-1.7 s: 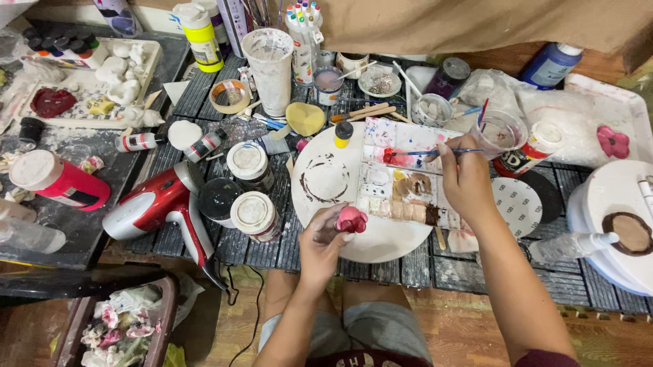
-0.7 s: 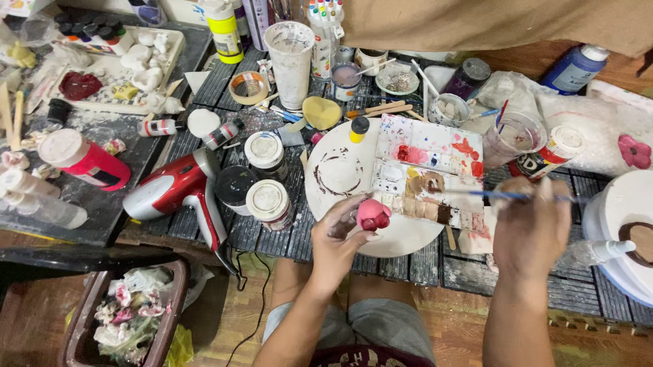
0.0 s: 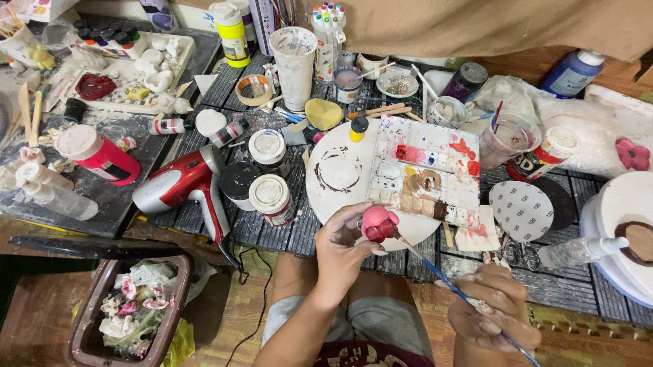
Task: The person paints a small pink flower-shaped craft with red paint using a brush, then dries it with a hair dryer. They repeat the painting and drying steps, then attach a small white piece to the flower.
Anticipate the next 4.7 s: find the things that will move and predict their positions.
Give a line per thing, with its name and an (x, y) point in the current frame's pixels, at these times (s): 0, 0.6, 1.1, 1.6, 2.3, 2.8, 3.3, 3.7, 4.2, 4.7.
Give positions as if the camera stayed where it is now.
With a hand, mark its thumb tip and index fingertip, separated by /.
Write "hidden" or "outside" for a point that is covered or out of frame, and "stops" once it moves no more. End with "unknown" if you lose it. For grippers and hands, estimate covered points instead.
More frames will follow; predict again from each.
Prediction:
blue-handled paintbrush: (462, 296) (463, 295) (462, 295) (467, 302) (449, 297) (458, 297) (465, 292) (450, 293) (440, 290) (438, 289)
left hand: (384, 245)/(368, 206) (383, 241)/(370, 204) (384, 242)/(368, 205) (379, 241)/(365, 205) (351, 235)/(377, 207) (359, 228)/(379, 210) (360, 226)/(378, 212) (358, 222)/(380, 212) (356, 216)/(389, 210) (357, 220)/(389, 210)
right hand: (492, 326)/(500, 314) (486, 322)/(495, 314) (485, 316)/(489, 307) (493, 327)/(499, 317) (467, 318)/(481, 307) (477, 318)/(484, 307) (486, 315)/(497, 306) (467, 308)/(477, 301) (455, 303)/(462, 298) (451, 298)/(461, 298)

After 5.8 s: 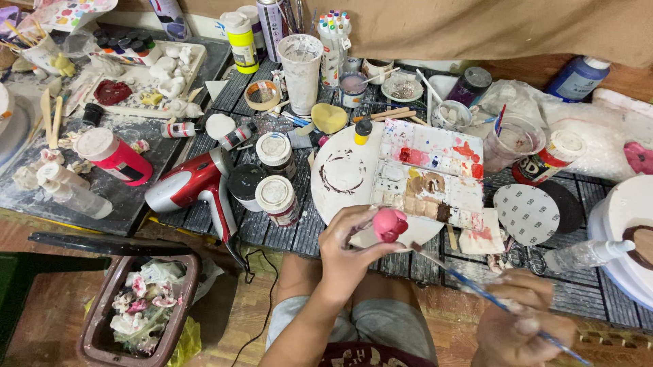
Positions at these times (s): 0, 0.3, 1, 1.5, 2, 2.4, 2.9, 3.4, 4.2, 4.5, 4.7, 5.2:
pink flower-shaped craft: (389, 224) (394, 232) (395, 230) (396, 229) (396, 227) (395, 226) (395, 227) (392, 227) (391, 228) (393, 229) (392, 229) (344, 220)
blue-handled paintbrush: (497, 303) (488, 302) (482, 301) (479, 304) (476, 304) (480, 301) (481, 301) (479, 295) (483, 295) (487, 302) (483, 303) (502, 247)
left hand: (398, 247)/(373, 213) (403, 255)/(378, 220) (403, 252)/(378, 219) (404, 250)/(376, 222) (402, 248)/(377, 222) (402, 248)/(377, 221) (402, 250)/(378, 216) (400, 248)/(379, 215) (394, 248)/(377, 215) (399, 250)/(378, 217) (399, 250)/(378, 216) (356, 236)/(334, 209)
right hand: (528, 312)/(528, 312) (516, 319)/(519, 304) (508, 319)/(505, 313) (497, 315)/(503, 317) (492, 308)/(500, 309) (499, 318)/(507, 315) (500, 315)/(503, 308) (500, 305)/(507, 298) (500, 311)/(512, 302) (504, 310)/(509, 303) (502, 311)/(508, 306) (525, 257)/(527, 261)

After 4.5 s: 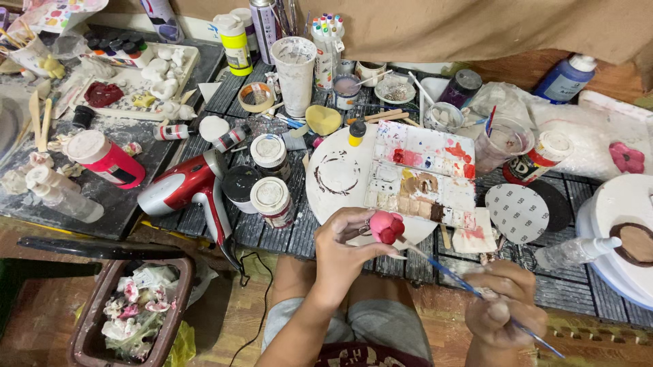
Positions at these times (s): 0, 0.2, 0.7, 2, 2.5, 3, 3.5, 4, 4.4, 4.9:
pink flower-shaped craft: (387, 226) (386, 226) (339, 218) (326, 233) (326, 231) (326, 232) (303, 235) (277, 238) (221, 249) (178, 259)
blue-handled paintbrush: (480, 295) (476, 296) (493, 242) (408, 283) (402, 286) (401, 287) (433, 193) (396, 190) (392, 185) (392, 185)
left hand: (393, 246)/(372, 215) (393, 246)/(372, 213) (351, 234)/(328, 208) (330, 246)/(312, 225) (333, 247)/(312, 224) (333, 247)/(311, 224) (315, 251)/(289, 227) (292, 253)/(261, 233) (238, 259)/(206, 246) (197, 266)/(161, 258)
right hand: (496, 303)/(500, 296) (493, 303)/(499, 299) (515, 251)/(517, 256) (431, 295)/(446, 290) (427, 293)/(443, 291) (423, 298)/(439, 294) (439, 199)/(445, 201) (392, 213)/(405, 206) (332, 259)/(345, 248) (212, 240)/(203, 214)

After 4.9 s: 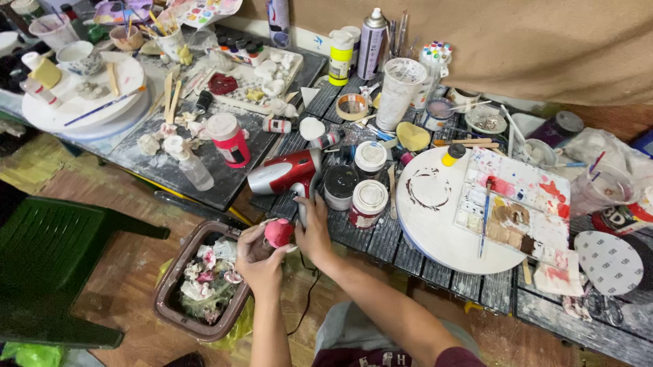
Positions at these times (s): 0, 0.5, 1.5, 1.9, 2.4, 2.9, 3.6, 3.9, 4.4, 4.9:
pink flower-shaped craft: (279, 232) (269, 260) (448, 232) (445, 234) (444, 234) (444, 238) (441, 234) stops
red and silver hair dryer: (289, 171) (284, 159) (641, 260) (538, 240) (539, 232) (542, 235) (521, 249) (514, 240) (507, 225) (500, 223)
left hand: (291, 242)/(264, 228) (286, 271)/(253, 248) (456, 248)/(444, 224) (453, 250)/(443, 227) (454, 250)/(439, 226) (447, 260)/(439, 228) (417, 238)/(426, 222) (408, 237)/(416, 225) (452, 243)/(455, 213) (506, 268)/(493, 189)
right hand: (299, 223)/(298, 198) (304, 229)/(325, 188) (596, 309)/(635, 297) (551, 293)/(596, 280) (550, 284)/(593, 266) (552, 287)/(595, 271) (536, 291)/(579, 278) (536, 287)/(580, 270) (538, 279)/(570, 245) (533, 277)/(559, 237)

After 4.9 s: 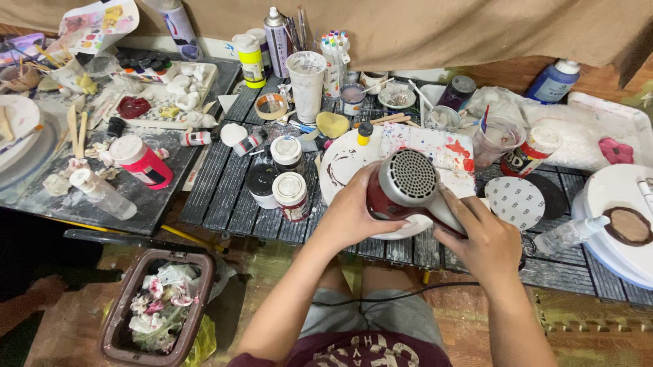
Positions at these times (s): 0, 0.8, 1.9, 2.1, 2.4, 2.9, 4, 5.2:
red and silver hair dryer: (402, 188) (400, 191) (413, 181) (407, 187) (400, 196) (411, 185) (473, 181) (192, 214)
left hand: (406, 226)/(383, 158) (403, 228)/(382, 161) (411, 219)/(396, 150) (402, 227)/(386, 158) (352, 246)/(333, 193) (341, 227)/(342, 206) (329, 227)/(334, 207) (231, 223)/(238, 223)
right hand: (436, 229)/(445, 189) (433, 230)/(441, 191) (435, 219)/(451, 184) (433, 225)/(446, 190) (430, 234)/(443, 196) (441, 224)/(457, 188) (488, 232)/(516, 208) (349, 228)/(344, 209)

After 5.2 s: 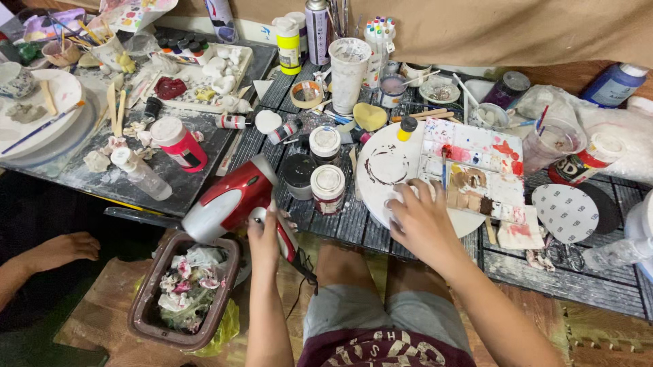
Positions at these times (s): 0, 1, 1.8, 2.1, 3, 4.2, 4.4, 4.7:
pink flower-shaped craft: hidden (409, 200) (432, 188) (423, 197) (447, 195) (468, 211) (475, 210) (477, 209)
red and silver hair dryer: (235, 199) (251, 196) (280, 244) stops
left hand: (270, 210)/(276, 210) (281, 208)/(268, 225) (418, 180)/(426, 159) (418, 184)/(421, 174) (445, 184)/(444, 174) (470, 195)/(487, 182) stops
right hand: (393, 226)/(390, 206) (428, 189)/(431, 178) (456, 168)/(465, 159) (448, 184)/(453, 173) (464, 182)/(466, 180) (488, 194)/(488, 194) (490, 196)/(492, 196) (491, 196)/(494, 196)

